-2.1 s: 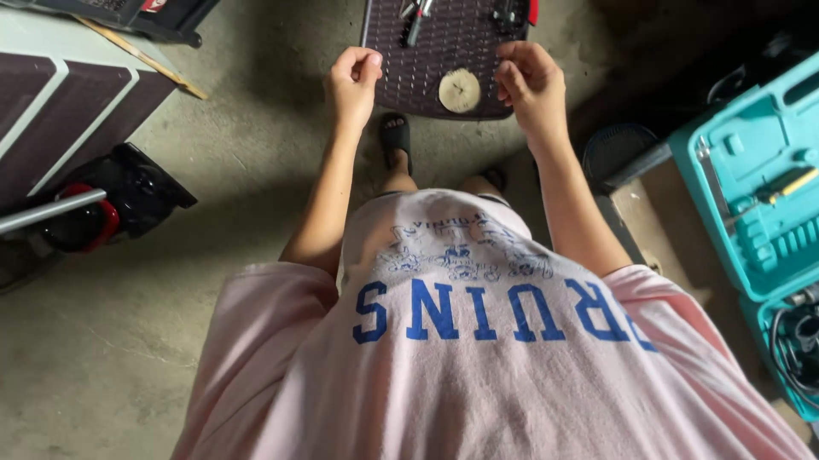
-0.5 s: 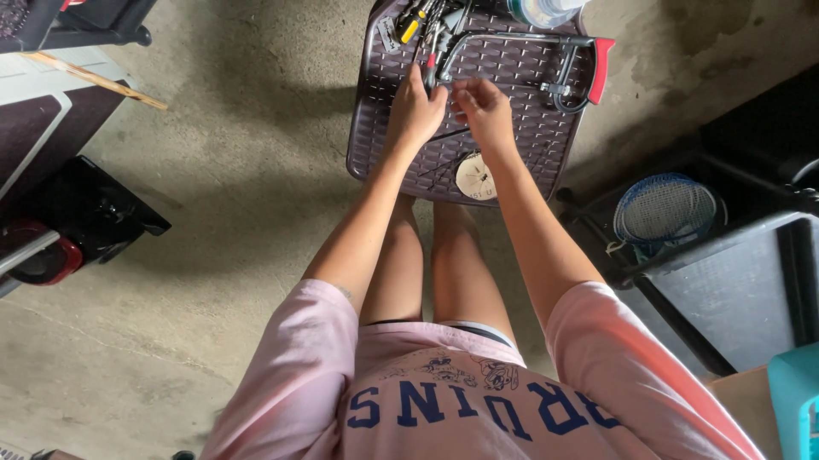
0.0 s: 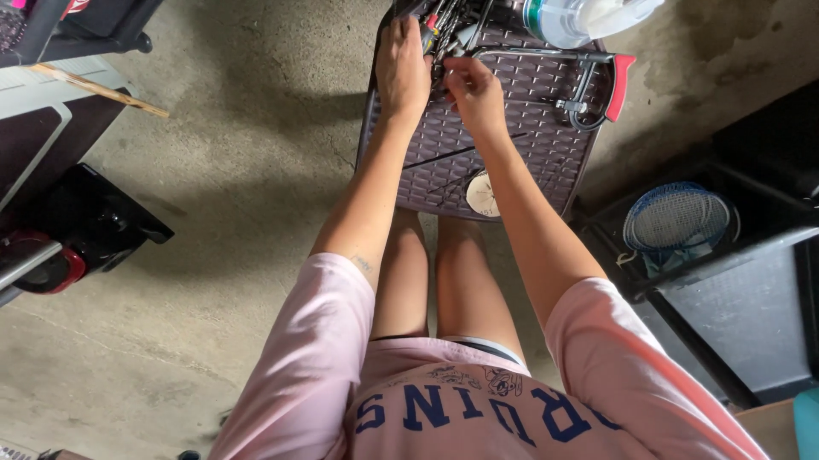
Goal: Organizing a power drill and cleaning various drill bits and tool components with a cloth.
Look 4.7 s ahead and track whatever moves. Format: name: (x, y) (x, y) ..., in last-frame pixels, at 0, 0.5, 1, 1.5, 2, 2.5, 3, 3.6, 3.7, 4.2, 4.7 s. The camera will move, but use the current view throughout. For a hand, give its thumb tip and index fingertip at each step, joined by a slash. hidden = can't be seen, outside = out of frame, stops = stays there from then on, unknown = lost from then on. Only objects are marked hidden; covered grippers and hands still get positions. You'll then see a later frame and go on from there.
yellow and black screwdriver: (431, 22) (435, 62) (439, 106) (444, 155) stops
red and black screwdriver: (438, 69) (446, 92) (466, 81) (482, 154) stops
bunch of metal drill bits: (449, 18) (449, 18) (449, 18) (449, 18) (447, 31) (446, 41) (399, 69) (444, 198) (466, 230) outside outside
left hand: (429, 54)/(410, 14) (434, 115)/(431, 88) (441, 108)/(446, 70) (436, 65)/(436, 63) (453, 55)/(428, 33) (423, 50)/(416, 43) (396, 91)/(404, 89) (420, 171)/(435, 183) (435, 192)/(454, 193) (573, 306)/(578, 309) outside
right hand: (452, 75)/(447, 62) (491, 82)/(490, 71) (477, 88)/(479, 74) (467, 80)/(462, 64) (450, 101)/(452, 72) (453, 103)/(446, 86) (451, 120)/(442, 112) (451, 192)/(442, 184) (463, 213)/(452, 205) (624, 383)/(617, 362) outside

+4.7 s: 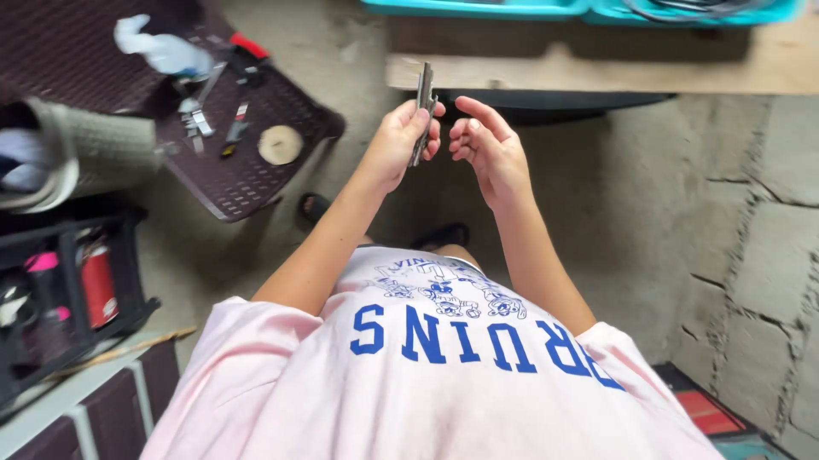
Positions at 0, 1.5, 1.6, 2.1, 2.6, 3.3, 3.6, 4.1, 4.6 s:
bunch of metal drill bits: (422, 109) outside outside outside outside outside stops
left hand: (427, 113)/(441, 117) outside outside outside outside outside outside outside outside
right hand: (472, 123)/(459, 102) outside outside outside outside outside outside outside outside

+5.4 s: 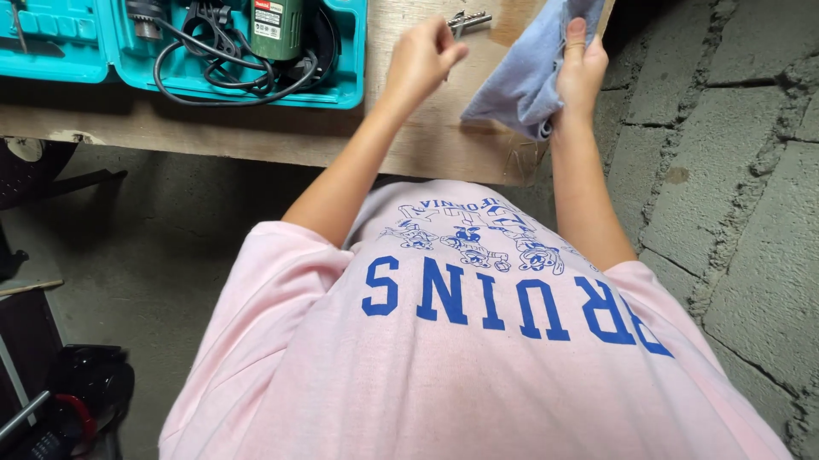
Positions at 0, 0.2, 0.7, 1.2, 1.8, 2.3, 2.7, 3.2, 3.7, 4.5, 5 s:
blue cloth: (532, 74) (527, 76) (539, 79) (549, 76) (491, 28) (499, 16) (551, 31) (499, 59) (518, 14) (579, 24) (566, 60)
short thin silver drill bit: (476, 44) (477, 46) (484, 62) stops
long slim twist drill bit: hidden hidden (442, 47) (442, 47) (457, 34) (472, 21) (488, 7) (505, 22) outside (476, 27) (473, 54)
left hand: (466, 43)/(448, 47) (480, 60)/(460, 50) (455, 30)/(437, 25) (436, 17)/(430, 8) (513, 32)/(509, 41) outside/(519, 26) outside/(499, 14) (501, 14)/(489, 15) outside/(474, 13) (473, 46)/(460, 61) (465, 40)/(443, 34)
right hand: (583, 19)/(558, 38) (583, 19)/(561, 34) (583, 37)/(569, 28) (590, 30)/(568, 26) outside outside outside (521, 10)/outside outside outside (597, 31)/(613, 14)

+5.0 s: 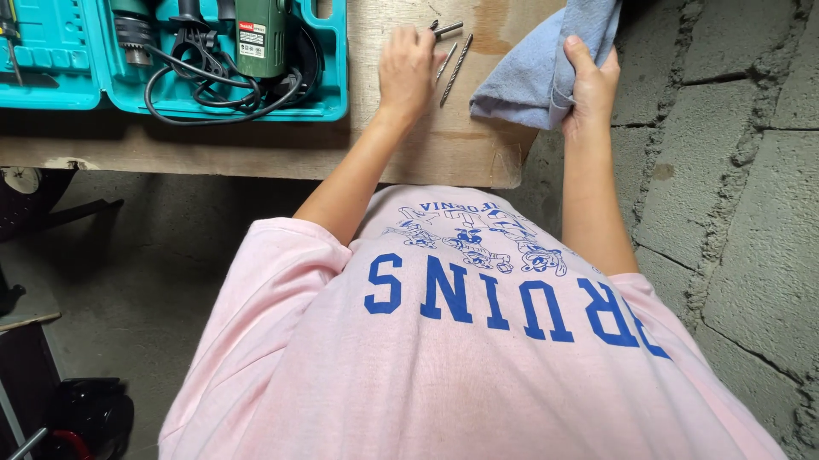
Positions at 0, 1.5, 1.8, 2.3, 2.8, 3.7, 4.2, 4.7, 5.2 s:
blue cloth: (544, 70) (504, 33) (474, 43) (483, 39) (487, 53) (478, 47) (454, 26) (522, 49) (525, 69)
thick dark drill bit: hidden (491, 21) (479, 105) (464, 69) (446, 27) hidden hidden (462, 16) (453, 49)
left hand: (447, 57)/(426, 53) (481, 42)/(482, 74) (489, 67)/(492, 96) (501, 77)/(497, 47) outside outside (470, 9)/(477, 22) (451, 31)/(445, 46) (456, 67)/(440, 66)
right hand: (571, 41)/(587, 24) outside (506, 9)/(485, 9) (525, 6)/(500, 20) (522, 12)/(502, 12) (489, 27)/(476, 6) (492, 4)/outside outside/(552, 8) (555, 33)/(538, 33)

